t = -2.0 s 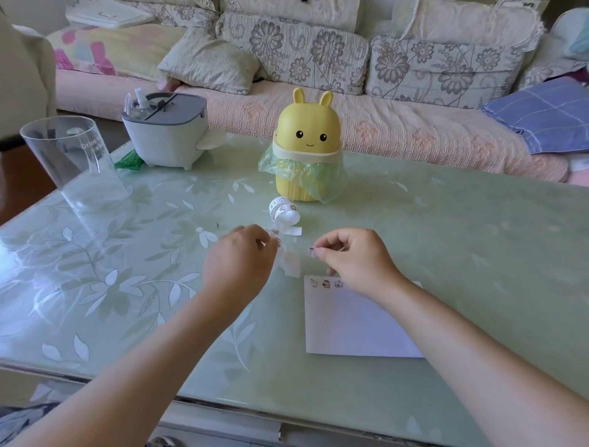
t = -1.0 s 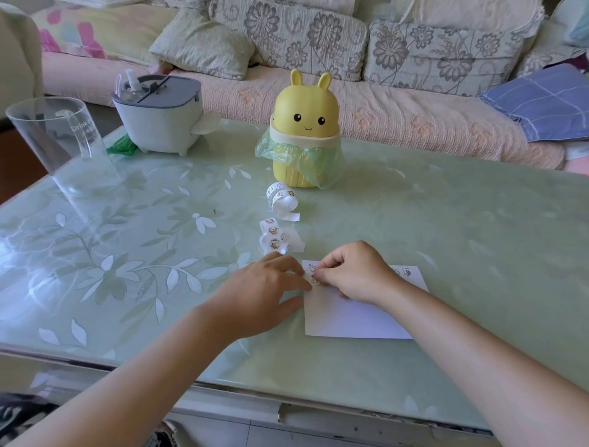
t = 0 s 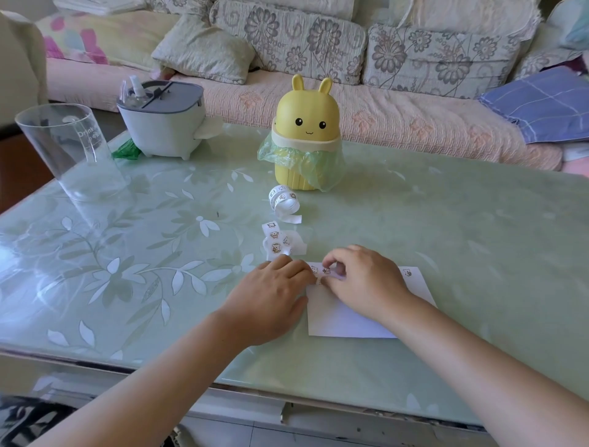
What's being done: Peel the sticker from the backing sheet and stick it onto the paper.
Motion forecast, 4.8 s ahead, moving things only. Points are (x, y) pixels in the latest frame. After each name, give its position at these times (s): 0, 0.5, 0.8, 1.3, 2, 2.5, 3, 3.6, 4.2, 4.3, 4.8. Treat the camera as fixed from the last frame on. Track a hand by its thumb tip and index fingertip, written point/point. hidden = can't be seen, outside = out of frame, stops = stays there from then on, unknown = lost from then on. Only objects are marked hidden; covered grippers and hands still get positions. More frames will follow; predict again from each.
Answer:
curled sticker backing strip: (281, 241) (281, 241) (281, 241) (276, 243) (277, 236) (272, 244) stops
small cartoon sticker: hidden hidden hidden hidden hidden (276, 245) (277, 249) (339, 272) (331, 281) stops
left hand: (303, 294)/(311, 282) (312, 298)/(318, 285) (313, 299)/(318, 293) (261, 250)/(253, 233) (274, 249)/(273, 252) (272, 235)/(279, 248) (260, 234)/(266, 252) (291, 254)/(292, 243) (316, 294)/(325, 282) (316, 294)/(326, 283) (316, 297)/(332, 280)
right hand: (321, 275)/(324, 267) (333, 312)/(324, 294) (333, 300)/(319, 280) (301, 253)/(290, 246) (277, 244)/(279, 238) (277, 244)/(275, 240) (281, 250)/(282, 252) (342, 271)/(341, 272) (333, 274)/(334, 282) (334, 274)/(333, 282) (334, 276)/(330, 278)

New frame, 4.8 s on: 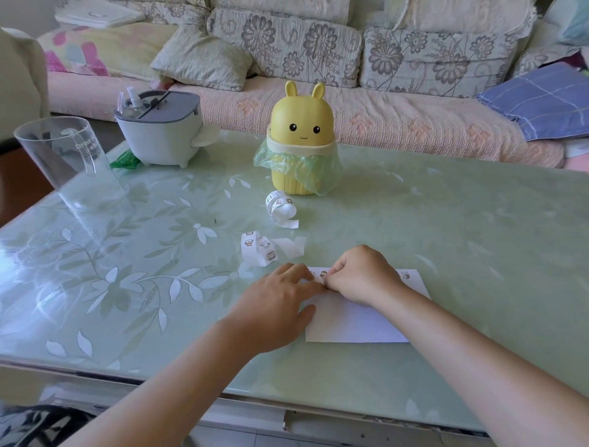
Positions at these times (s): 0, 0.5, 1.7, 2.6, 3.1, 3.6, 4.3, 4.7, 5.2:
curled sticker backing strip: (265, 249) (265, 249) (265, 249) (258, 247) (266, 245) (264, 249) (262, 251) (256, 249) (246, 255)
small cartoon sticker: hidden hidden hidden hidden hidden hidden (262, 249) (264, 248) (331, 268)
left hand: (313, 302)/(329, 285) (318, 302)/(326, 284) (333, 315)/(319, 265) (251, 249)/(247, 243) (257, 249)/(263, 242) (258, 230)/(266, 246) (255, 238)/(260, 259) (244, 241)/(246, 261) (281, 246)/(279, 244)
right hand: (332, 280)/(327, 282) (334, 278)/(343, 272) (337, 310)/(335, 267) (270, 246)/(268, 244) (271, 242)/(269, 232) (264, 238)/(264, 232) (265, 250)/(259, 246) (270, 247)/(271, 250) (333, 267)/(334, 269)

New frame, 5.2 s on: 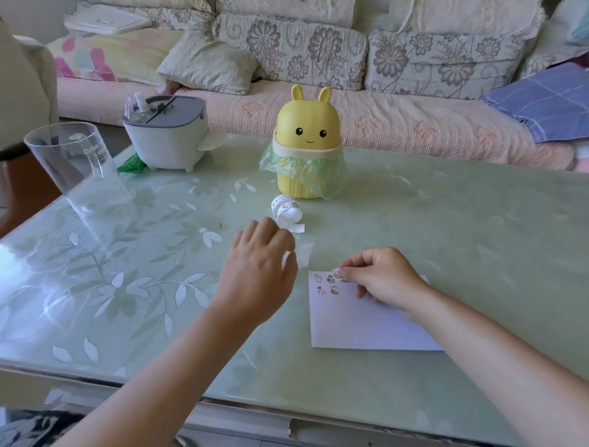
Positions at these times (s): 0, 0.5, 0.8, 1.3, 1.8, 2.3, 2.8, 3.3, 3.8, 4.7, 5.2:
curled sticker backing strip: (302, 253) (302, 253) (302, 253) (302, 253) (302, 253) (302, 253) (302, 253) (302, 253) (302, 253) (266, 249) (260, 263)
small cartoon sticker: (338, 274) (353, 288) (353, 294) stops
left hand: (288, 251)/(285, 249) (338, 314)/(343, 294) (339, 314)/(344, 294) (339, 313)/(348, 294) (335, 314)/(349, 297) (352, 317)/(353, 286) (351, 325)/(354, 305) (354, 326)/(340, 274) (282, 263)/(287, 253) (260, 255)/(267, 252) (248, 246)/(251, 238)
right hand: (340, 272)/(341, 274) (354, 285)/(357, 289) (356, 289)/(356, 291) (356, 291)/(355, 292) (353, 284)/(363, 274) (371, 313)/(358, 294) (374, 323)/(363, 307) (369, 331)/(365, 276) (331, 275)/(323, 266) (286, 243)/(280, 217) (274, 255)/(266, 246)

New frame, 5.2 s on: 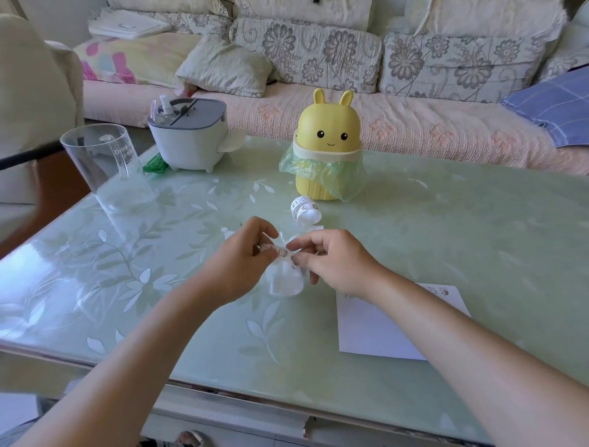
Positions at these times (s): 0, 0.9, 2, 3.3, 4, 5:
curled sticker backing strip: (283, 263) (292, 256) (286, 248) (320, 253) stops
small cartoon sticker: hidden hidden (296, 249) (373, 278) (395, 297) (395, 299)
left hand: (273, 246)/(276, 238) (284, 242)/(291, 249) (288, 245)/(295, 258) (313, 253)/(296, 219) (381, 310)/(377, 287) (374, 308)/(391, 299)
right hand: (297, 255)/(289, 246) (300, 243)/(302, 234) (294, 254)/(296, 247) (373, 276)/(376, 279) (393, 292)/(395, 295) (404, 283)/(409, 288)

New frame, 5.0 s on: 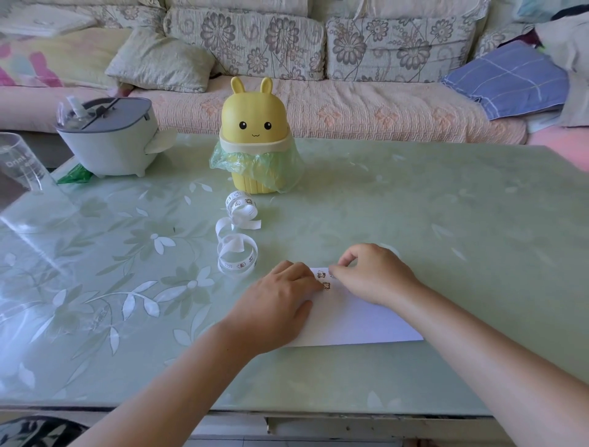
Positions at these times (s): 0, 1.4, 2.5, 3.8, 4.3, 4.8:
curled sticker backing strip: (237, 251) (237, 251) (227, 247) (213, 258) (214, 258) (241, 257)
small cartoon sticker: hidden hidden hidden (227, 250) (221, 253) (311, 258)
left hand: (306, 298)/(323, 286) (318, 310)/(313, 265) (234, 255)/(238, 252) (217, 241)/(228, 253) (215, 243)/(220, 262) (257, 247)/(243, 241)
right hand: (335, 268)/(342, 273) (340, 295)/(354, 252) (256, 252)/(250, 248) (236, 250)/(225, 243) (232, 255)/(229, 256) (313, 257)/(315, 256)

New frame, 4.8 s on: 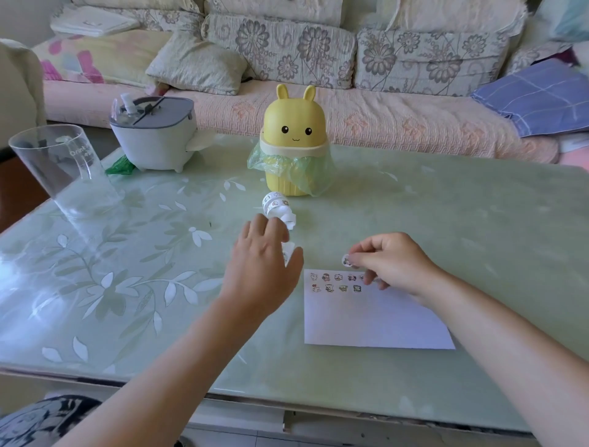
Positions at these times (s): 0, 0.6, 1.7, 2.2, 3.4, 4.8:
small cartoon sticker: (347, 261) (373, 290) (374, 291) (377, 292) hidden hidden
left hand: (297, 247)/(284, 240) (343, 300)/(358, 287) (365, 307)/(368, 282) (377, 317)/(372, 291) (282, 283)/(279, 263) (281, 249)/(279, 256)
right hand: (348, 261)/(350, 260) (373, 283)/(372, 289) (381, 299)/(376, 296) (388, 315)/(379, 296) (313, 260)/(302, 258) (286, 235)/(288, 228)

